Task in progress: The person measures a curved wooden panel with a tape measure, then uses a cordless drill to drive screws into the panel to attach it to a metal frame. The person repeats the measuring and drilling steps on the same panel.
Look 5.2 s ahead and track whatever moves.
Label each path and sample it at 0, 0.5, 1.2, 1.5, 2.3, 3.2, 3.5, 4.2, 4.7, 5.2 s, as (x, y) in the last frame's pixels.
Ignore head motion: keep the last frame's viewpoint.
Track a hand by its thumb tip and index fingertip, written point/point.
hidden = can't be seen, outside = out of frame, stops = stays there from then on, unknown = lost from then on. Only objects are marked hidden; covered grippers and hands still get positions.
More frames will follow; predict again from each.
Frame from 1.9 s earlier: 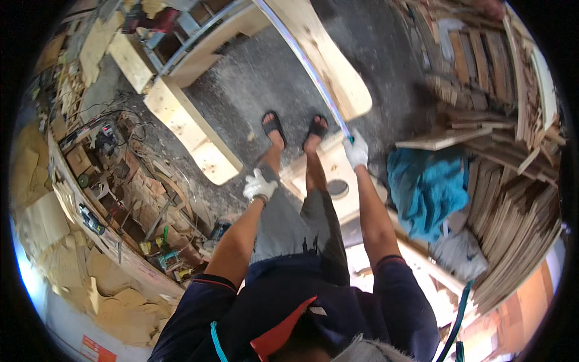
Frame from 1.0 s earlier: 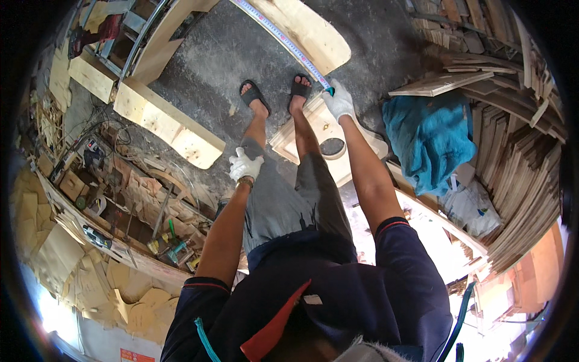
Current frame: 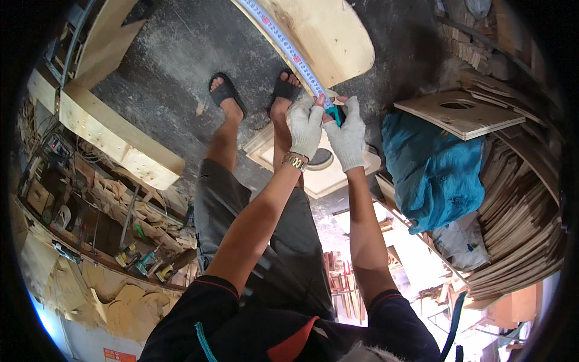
teal tape measure: (335, 115) (333, 121) (333, 122) (333, 121) (334, 121) (334, 121) (334, 112) (335, 103) (331, 99) (330, 100)
left hand: (321, 99)/(325, 104) (320, 100)/(326, 104) (321, 102)/(325, 108) (319, 102)/(324, 109) (320, 102)/(326, 110) (321, 104)/(325, 105) (322, 106)/(325, 101) (245, 160)/(227, 145) (237, 182)/(219, 164) (233, 182)/(217, 164)
right hand: (325, 114)/(339, 102) (383, 83)/(363, 70) (369, 55)/(354, 34) (370, 53)/(356, 35) (369, 53)/(353, 34) (358, 76)/(343, 75) (320, 111)/(328, 99) (328, 102)/(336, 89) (323, 97)/(333, 84) (321, 100)/(333, 86)

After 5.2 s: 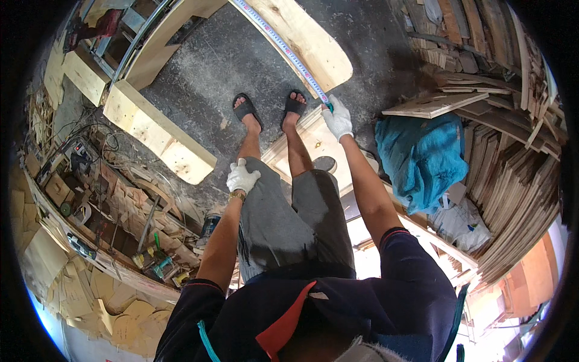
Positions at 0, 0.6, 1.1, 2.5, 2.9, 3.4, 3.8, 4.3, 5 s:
teal tape measure: (329, 107) (332, 125) (341, 107) (366, 145) (358, 122) (344, 84) (298, 45) (298, 13) (262, 55)
left hand: (258, 175)/(244, 162) (229, 140)/(223, 137) (224, 84)/(212, 85) (193, 179)/(199, 176) (223, 212)/(229, 208) (199, 186)/(206, 184) (171, 137)/(180, 134) (169, 61)/(169, 61) (278, 20)/(273, 34)
right hand: (323, 107)/(331, 97) (329, 128)/(325, 114) (336, 109)/(334, 102) (361, 143)/(355, 139) (384, 133)/(379, 131) (342, 72)/(335, 65) (295, 29)/(294, 30) (294, 0)/(293, 3) (248, 48)/(252, 49)

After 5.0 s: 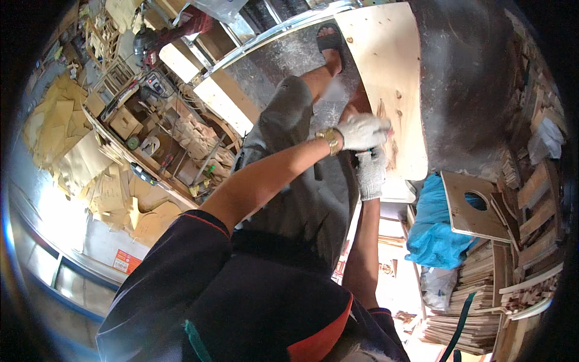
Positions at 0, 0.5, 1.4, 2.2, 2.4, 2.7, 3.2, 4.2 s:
teal tape measure: (364, 156) (408, 130) (417, 26) (416, 25) (418, 25) stops
left hand: (393, 132)/(385, 123) (345, 65)/(349, 61) (354, 29)/(346, 26) (354, 28)/(348, 26) (355, 30)/(348, 27) (356, 31)/(350, 28) (356, 30)/(351, 26) (358, 32)/(355, 26)
right hand: (357, 144)/(360, 134) (404, 119)/(404, 113) (397, 30)/(405, 20) (397, 29)/(406, 26) (397, 27)/(405, 26) (398, 29)/(408, 26) (401, 30)/(406, 23) (403, 28)/(406, 21)

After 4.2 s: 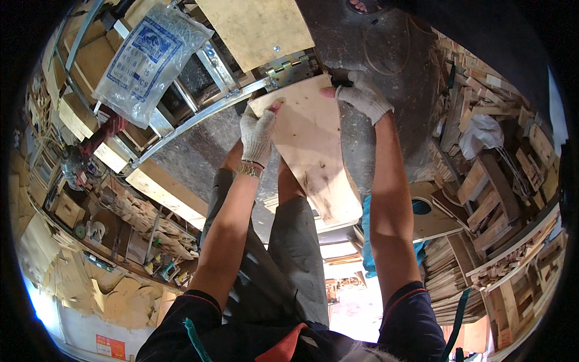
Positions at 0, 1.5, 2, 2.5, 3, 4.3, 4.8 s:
teal tape measure: (342, 83) (352, 89) (337, 233) hidden hidden (237, 252) (172, 290)
curved wooden panel with dark knots: (312, 149) (313, 149) (310, 181) stops
left hand: (275, 106)/(271, 97) (275, 103)/(270, 95) (249, 149)/(235, 133) (178, 202)/(165, 190) (229, 329)/(229, 321) (240, 325)/(238, 322) (220, 319)/(215, 317)
right hand: (321, 95)/(324, 80) (331, 95)/(343, 78) (322, 227)/(328, 215) (310, 245)/(313, 242) (349, 216)/(353, 213) (233, 242)/(236, 235) (174, 281)/(165, 275)

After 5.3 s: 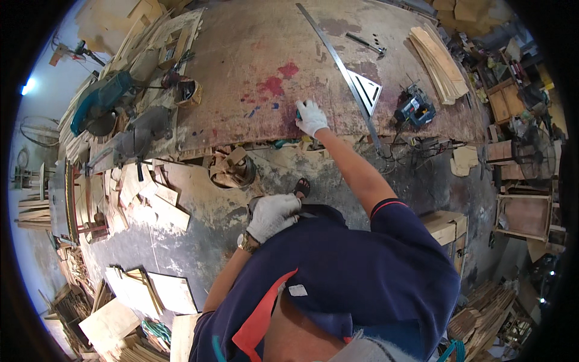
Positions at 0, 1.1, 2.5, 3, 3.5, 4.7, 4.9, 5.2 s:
long steel ruler: (344, 72) (287, 100) (333, 328) (361, 332) (373, 313) (380, 296) stops
left hand: (295, 214)/(295, 206) (283, 65)/(293, 75) (348, 336)/(351, 329) (386, 317)/(383, 311) (396, 268)/(391, 266) (395, 251)/(392, 251) (391, 247)/(389, 246) (391, 245)/(389, 244)
right hand: (298, 121)/(299, 104) (284, 169)/(289, 171) (319, 361)/(322, 357) outside/(352, 358) (380, 340)/(379, 337) (385, 321)/(383, 320) stops

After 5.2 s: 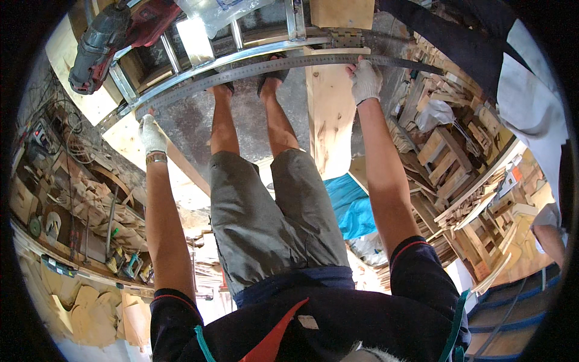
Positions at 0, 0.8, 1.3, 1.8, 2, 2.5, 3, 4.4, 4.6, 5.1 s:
red and black cordless drill: (110, 43) (110, 43) (110, 43) (110, 43) (110, 43) (178, 23) (140, 110) (364, 150) (367, 146) (351, 147)
long steel ruler: (289, 62) (319, 44) hidden (58, 73) (79, 55) (100, 30) (88, 26) (129, 6) stops
left hand: (148, 113)/(149, 110) (180, 171)/(185, 159) (216, 166)/(198, 142) (169, 170)/(163, 169) (165, 132)/(156, 132) (163, 97)/(159, 103) (147, 110)/(136, 106) (304, 49)/(301, 42) (331, 82)/(325, 75) (328, 86)/(326, 78)
right hand: (359, 59)/(361, 58) (360, 30)/(349, 26) outside (98, 163)/(103, 124) (199, 77)/(199, 62) (189, 56)/(197, 41) (172, 100)/(171, 79) (347, 154)/(338, 145) (342, 159)/(332, 146) (309, 161)/(323, 145)

